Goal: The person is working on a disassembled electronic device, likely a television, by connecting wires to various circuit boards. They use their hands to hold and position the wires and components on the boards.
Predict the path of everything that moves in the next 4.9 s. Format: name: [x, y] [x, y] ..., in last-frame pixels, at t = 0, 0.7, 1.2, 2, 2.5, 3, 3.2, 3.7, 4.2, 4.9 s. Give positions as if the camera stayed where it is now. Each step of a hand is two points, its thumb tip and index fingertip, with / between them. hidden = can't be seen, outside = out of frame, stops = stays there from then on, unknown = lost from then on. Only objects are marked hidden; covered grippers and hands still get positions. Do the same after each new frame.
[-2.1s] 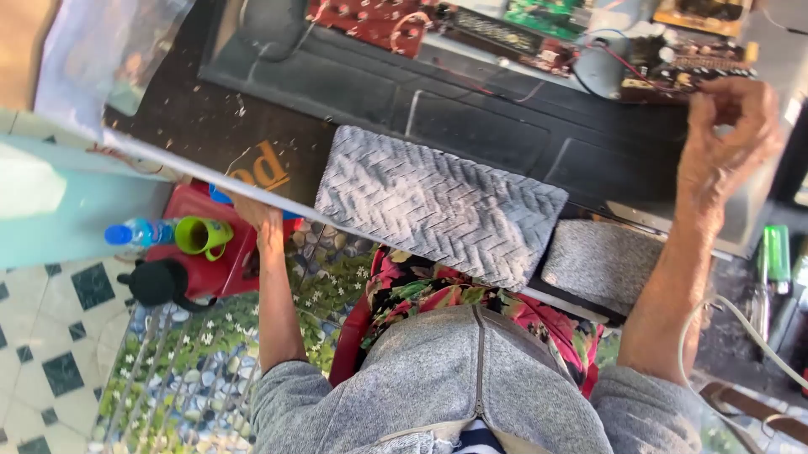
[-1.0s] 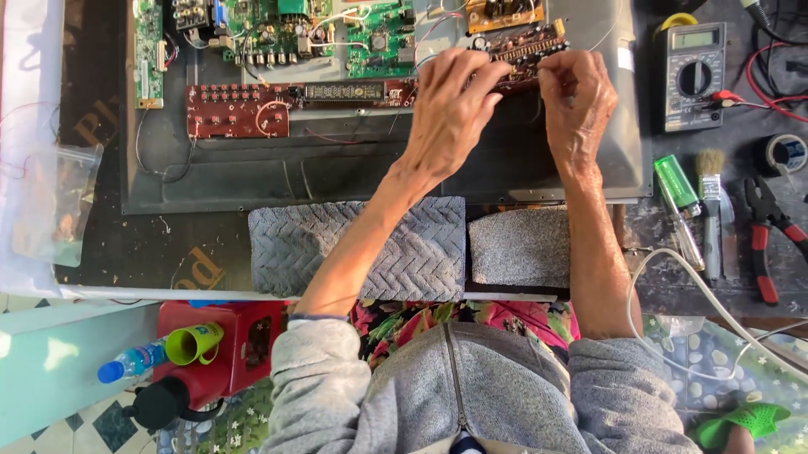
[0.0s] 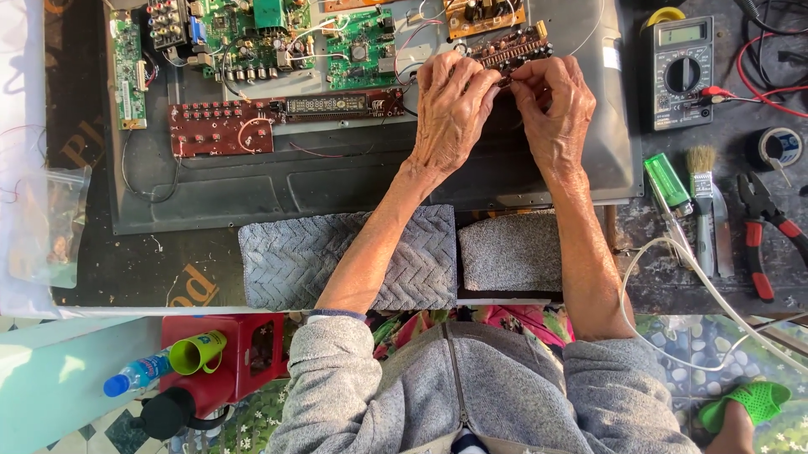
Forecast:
dark brown circuit board with capacitors: [505, 55] [503, 57] [504, 57] [503, 57] [504, 56] [506, 54] [505, 54] [504, 62] [497, 78] [499, 72]
left hand: [498, 82]/[493, 78] [498, 87]/[490, 80] [494, 84]/[486, 91] [496, 82]/[487, 95] [496, 84]/[491, 87] [500, 83]/[497, 83] [500, 83]/[494, 83] [478, 73]/[484, 63] [434, 61]/[444, 45] [428, 61]/[440, 43]

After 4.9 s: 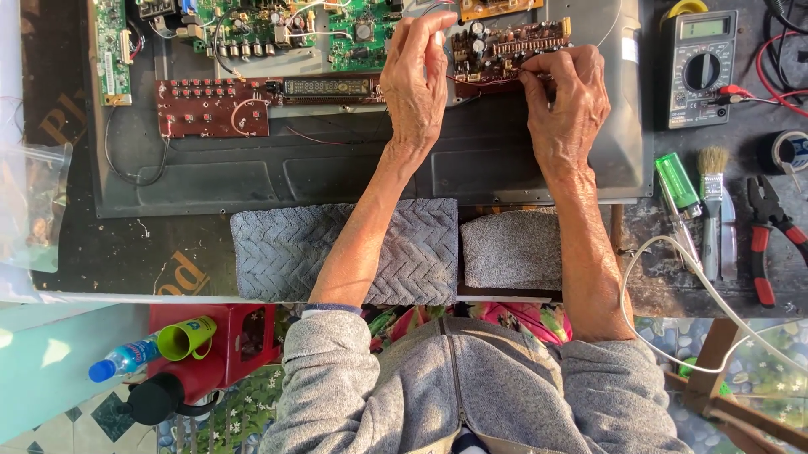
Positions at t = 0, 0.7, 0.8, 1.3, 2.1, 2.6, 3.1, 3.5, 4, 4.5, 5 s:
left hand: [438, 41]/[451, 22] [445, 38]/[457, 27] [446, 39]/[460, 28] [453, 37]/[466, 31] [447, 35]/[462, 30] [442, 34]/[457, 26] [435, 33]/[453, 22] [443, 33]/[455, 27] [450, 34]/[465, 30] [463, 33]/[471, 28] [454, 67]/[467, 53]

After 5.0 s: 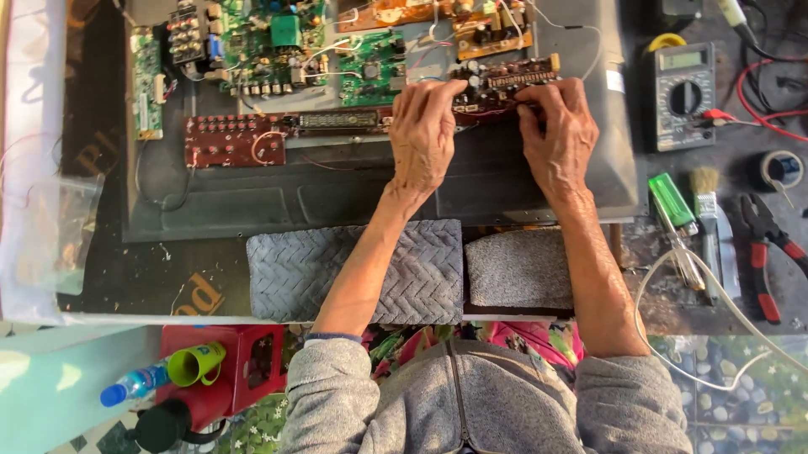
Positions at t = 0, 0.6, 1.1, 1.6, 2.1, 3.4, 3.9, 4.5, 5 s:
left hand: [451, 100]/[462, 87] [468, 101]/[468, 96] [477, 102]/[471, 101] [466, 122]/[456, 128] [464, 135]/[450, 135] [452, 111]/[450, 113] [445, 108]/[442, 115] [441, 101]/[436, 109] [454, 114]/[443, 108]
right hand: [527, 108]/[524, 95] [529, 108]/[528, 93] [523, 108]/[526, 97] [529, 108]/[527, 95] [529, 111]/[526, 98] [570, 99]/[568, 87] [564, 103]/[562, 87] [556, 100]/[553, 88] [555, 99]/[552, 85]

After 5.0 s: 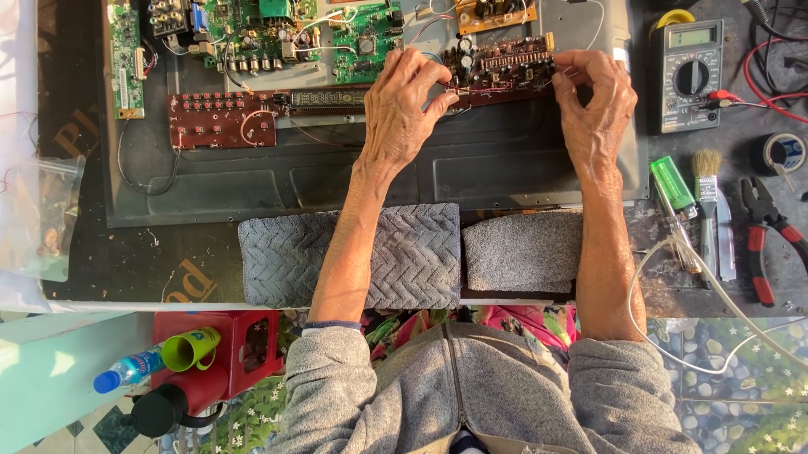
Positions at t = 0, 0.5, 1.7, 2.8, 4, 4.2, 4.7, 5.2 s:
thin white wire: [601, 5] [601, 5] hidden [576, 4] outside outside outside outside
left hand: [454, 91]/[442, 84] [454, 96]/[444, 86] [469, 82]/[453, 74] [413, 69]/[420, 45] [355, 76]/[349, 44] [364, 76]/[360, 44] [443, 76]/[442, 71] [470, 94]/[460, 91]
right hand: [560, 76]/[557, 60] [552, 81]/[553, 60] [559, 37]/[560, 29] outside outside outside outside outside

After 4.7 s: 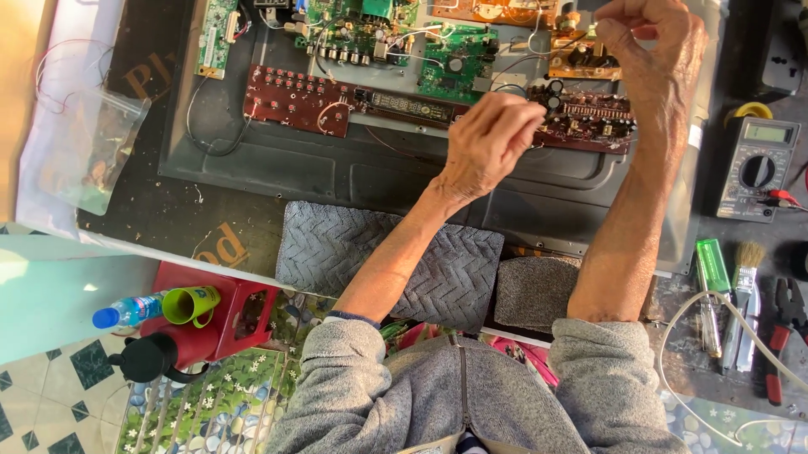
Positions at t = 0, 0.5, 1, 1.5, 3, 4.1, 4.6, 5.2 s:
thin white wire: [598, 25] [593, 22] [579, 34] [577, 33] [674, 4] [642, 23] [659, 9] [665, 5]
left hand: [537, 116]/[538, 111] [561, 140]/[552, 135] [563, 142]/[554, 136] [536, 120]/[548, 110] [513, 98]/[527, 81] stops
right hand: [601, 23]/[597, 17] [600, 22]/[597, 18] [578, 36]/[580, 31] [581, 30]/[583, 31] [616, 3]/outside [606, 24]/[610, 20] outside [653, 17]/[649, 14]

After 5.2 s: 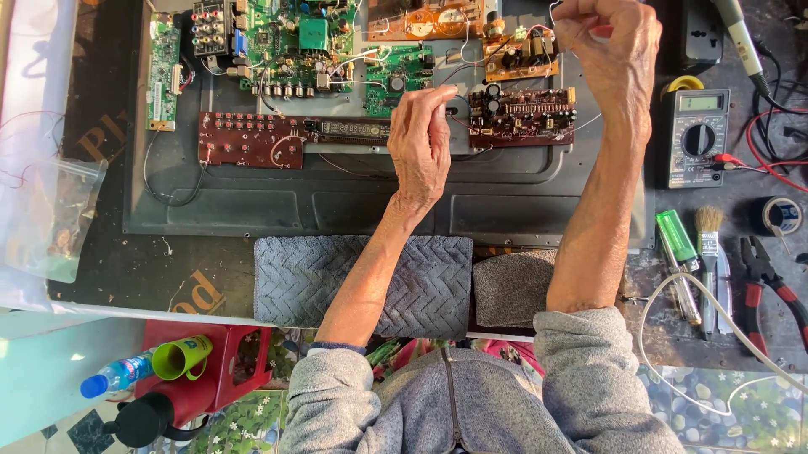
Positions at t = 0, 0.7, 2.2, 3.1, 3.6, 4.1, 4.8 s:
thin white wire: [554, 13] [593, 75] stops
right hand: [562, 19]/[558, 17] [534, 74]/[545, 28] [609, 27]/[609, 6] unknown

